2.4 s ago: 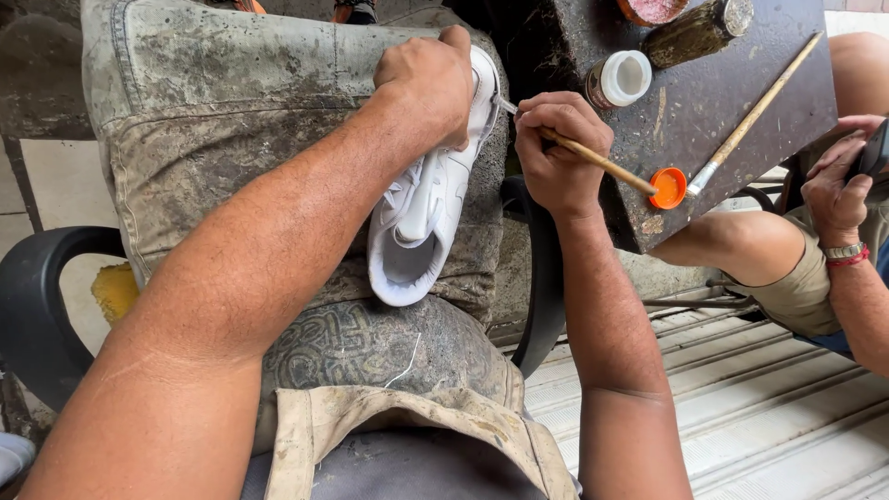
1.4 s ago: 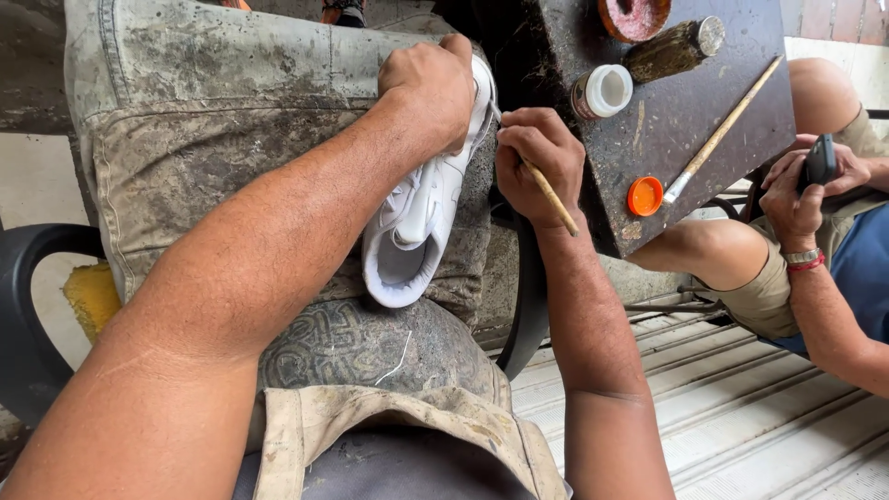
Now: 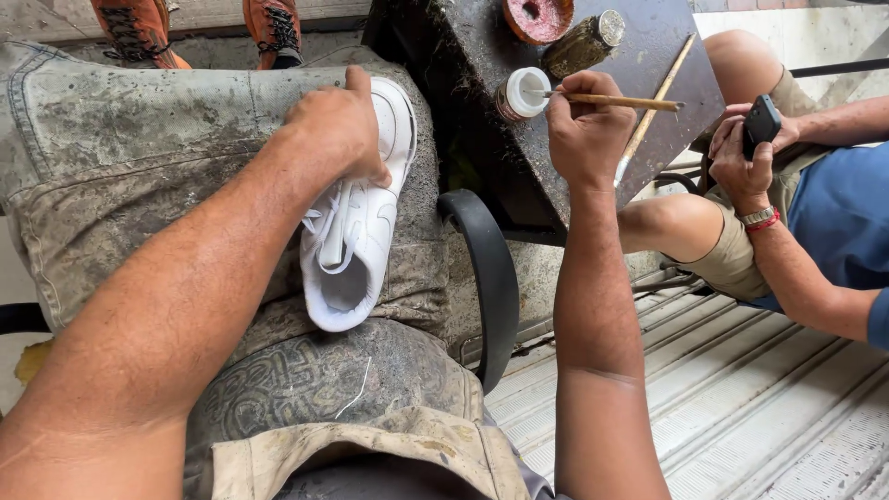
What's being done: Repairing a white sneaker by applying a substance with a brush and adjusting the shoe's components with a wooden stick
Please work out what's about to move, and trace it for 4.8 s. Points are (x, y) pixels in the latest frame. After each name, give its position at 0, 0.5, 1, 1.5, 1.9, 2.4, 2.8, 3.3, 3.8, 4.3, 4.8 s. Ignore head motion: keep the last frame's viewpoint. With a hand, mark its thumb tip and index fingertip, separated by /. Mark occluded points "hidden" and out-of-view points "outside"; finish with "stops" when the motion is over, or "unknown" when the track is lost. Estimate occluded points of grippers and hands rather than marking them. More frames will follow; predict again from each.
thin wooden-handled brush: (606, 100) (611, 118) (549, 158) (504, 139) (504, 147) (480, 162) (477, 162) (491, 162) (488, 140) (483, 136) (468, 149)
left hand: (392, 185)/(349, 65) (389, 187)/(348, 71) (380, 184)/(359, 69) (391, 190)/(355, 76) (392, 193)/(352, 75) (379, 179)/(359, 68) (382, 185)/(355, 65) (389, 190)/(353, 87) (384, 184)/(359, 74) (370, 179)/(356, 73) (390, 159)/(366, 74)
right hand: (558, 93)/(561, 90) (588, 109)/(601, 102) (496, 151)/(500, 151) (438, 147)/(445, 144) (442, 145)/(447, 149) (433, 168)/(427, 170) (432, 151)/(425, 157) (435, 158)/(436, 162) (427, 159)/(427, 158) (424, 150)/(429, 157) (417, 165)/(419, 170)

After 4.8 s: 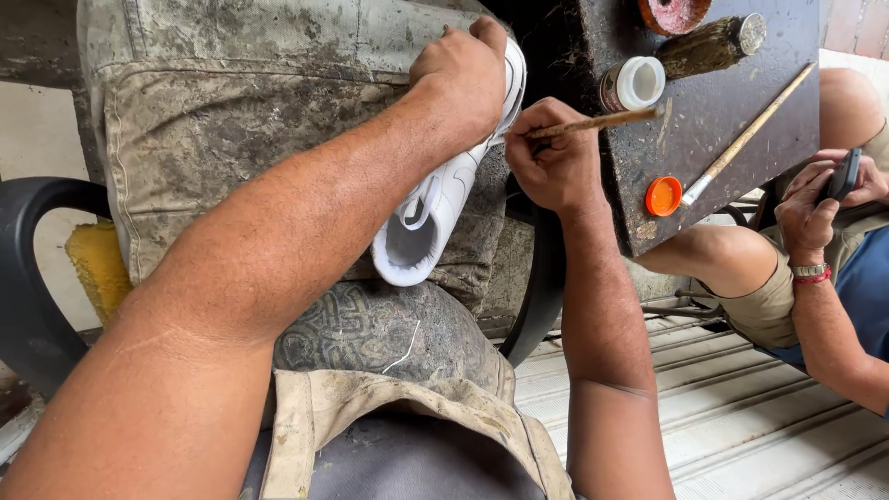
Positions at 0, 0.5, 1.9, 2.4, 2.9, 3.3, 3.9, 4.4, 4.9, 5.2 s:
white sneaker: (447, 169) (437, 163) (460, 230) (453, 223) (439, 198) (421, 193) (467, 237) (463, 234) (459, 216) (451, 217)
thin wooden-handled brush: (576, 126) (723, 151) (635, 96) (636, 59) (593, 131) (540, 149) (738, 168) (655, 287) (625, 76) (621, 96)
left hand: (478, 118)/(476, 20) (460, 140)/(461, 13) (526, 143)/(530, 51) (526, 124)/(524, 56) (489, 91)/(485, 21) (455, 67)/(450, 11) (563, 159)/(585, 53) (560, 155)/(582, 51) (552, 113)/(558, 39) (538, 108)/(545, 38)
right hand: (515, 132)/(518, 137) (625, 137)/(639, 134) (577, 125)/(534, 84) (557, 97)/(534, 106) (524, 138)/(510, 85) (484, 141)/(489, 95) (651, 150)/(620, 107) (586, 253)/(604, 208) (578, 93)/(532, 119) (569, 98)/(533, 127)

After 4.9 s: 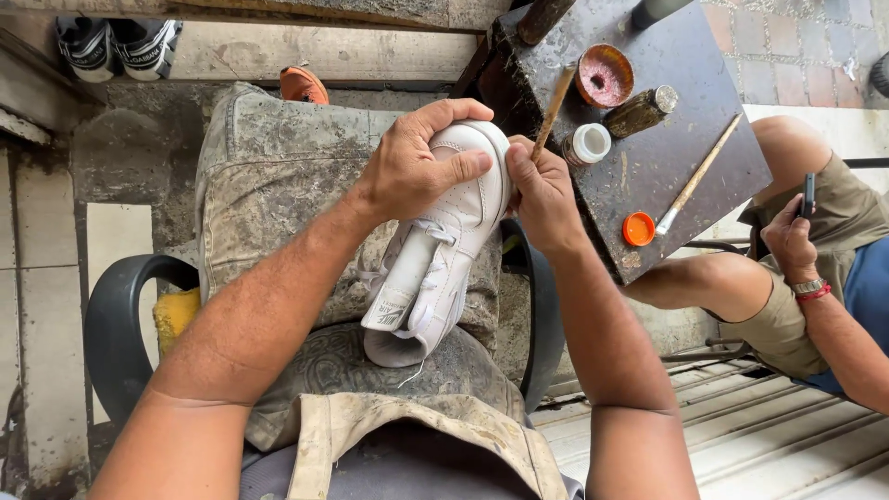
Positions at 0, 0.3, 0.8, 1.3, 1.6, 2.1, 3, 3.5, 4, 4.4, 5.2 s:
white sneaker: (444, 239) (439, 240) (429, 237) (422, 227) (425, 231) (430, 233) (437, 221) (427, 219) stops
thin wooden-handled brush: (545, 132) (542, 144) (527, 160) (617, 175) (577, 226) (563, 217) (688, 162) (663, 154) (664, 180) (561, 201) (533, 198)
left hand: (492, 156)/(490, 114) (487, 157)/(484, 115) (465, 157)/(459, 109) (444, 189)/(431, 115) (447, 191)/(435, 124) (456, 196)/(444, 120) (460, 174)/(452, 113) (447, 175)/(463, 126) (451, 172)/(464, 142) (449, 176)/(467, 144) (462, 218)/(462, 122)
right hand: (514, 146)/(490, 169) (505, 148)/(490, 173) (491, 172)/(469, 176) (591, 169)/(550, 163) (521, 198)/(524, 200) (508, 181)/(505, 194) (643, 155)/(638, 147) (619, 146)/(625, 143) (636, 163)/(644, 176) (515, 198)/(520, 198) (491, 204)/(488, 203)

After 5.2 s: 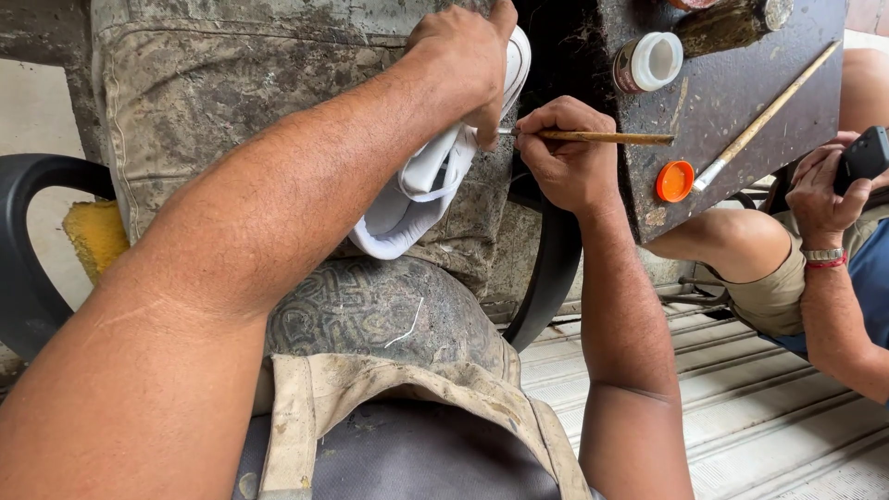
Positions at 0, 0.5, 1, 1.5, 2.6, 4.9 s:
white sneaker: (438, 150) (446, 155) (442, 151) (442, 145) (437, 140) (503, 196)
thin wooden-handled brush: (583, 136) (570, 143) (584, 132) (595, 136) (558, 160) (581, 69)
left hand: (481, 147)/(500, 3) (476, 92)/(505, 4) (451, 135)/(495, 8) (457, 137)/(493, 7) (468, 136)/(481, 12) unknown
right hand: (524, 135)/(521, 134) (515, 140)/(510, 140) (539, 126)/(531, 130) (539, 123)/(537, 128) (543, 119)/(533, 122) (577, 79)/(553, 94)

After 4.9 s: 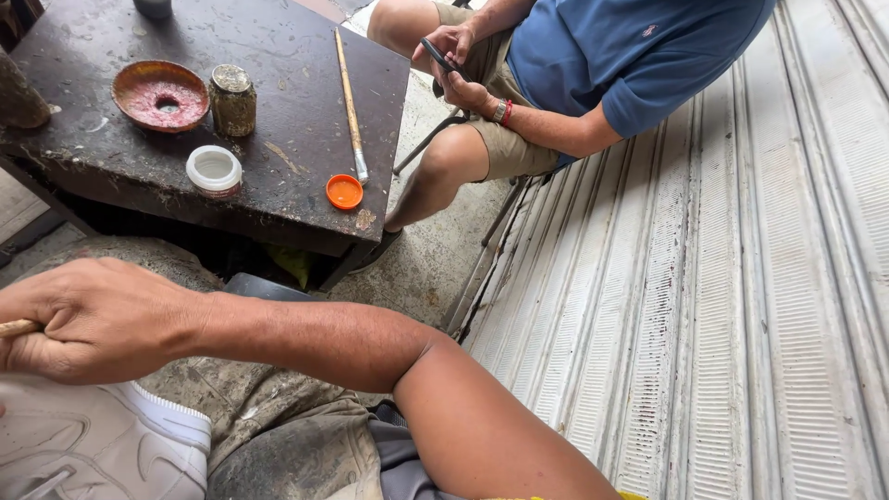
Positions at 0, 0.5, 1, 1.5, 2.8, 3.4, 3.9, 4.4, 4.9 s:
white sneaker: (83, 442) (51, 448) (23, 469) (46, 457) (85, 451) (27, 477) (38, 474) (20, 484) (13, 484)
thin wooden-handled brush: (14, 329) outside (37, 363) (76, 330) (44, 273) (165, 441) (180, 384) (85, 416) (183, 328)
right hand: outside/(42, 346) (5, 382)/(7, 377) (28, 396)/outside (29, 365)/(15, 362) (33, 310)/(137, 312) (85, 481)/(146, 451) (94, 412)/(114, 391) (62, 465)/outside (117, 362)/(104, 316)

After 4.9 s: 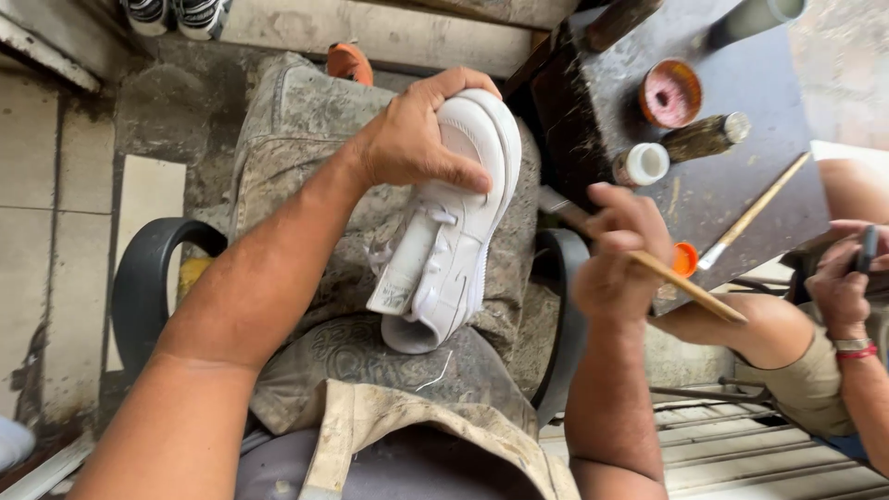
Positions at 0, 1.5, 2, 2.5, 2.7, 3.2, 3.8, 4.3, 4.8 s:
white sneaker: (453, 219) (450, 164) (484, 157) (506, 150) (498, 161) (482, 196) (495, 166) (494, 148) (497, 141)
thin wooden-handled brush: (642, 256) (571, 226) (576, 212) (612, 185) (624, 153) (582, 195) (599, 197) (717, 273) (720, 192)
left hand: (485, 187)/(493, 103) (402, 70)/(392, 34) (500, 215)/(513, 211) (548, 181)/(509, 148) (556, 164)/(521, 102) (459, 230)/(478, 137) (492, 198)/(453, 120) (486, 174)/(465, 119) (496, 186)/(460, 116)
right hand: (619, 239)/(587, 194) (554, 211)/(514, 192) (551, 186)/(494, 162) (606, 180)/(596, 156) (606, 146)/(612, 132) (566, 152)/(558, 159) (575, 169)/(587, 170) (686, 247)/(676, 237) (681, 179)/(680, 175)

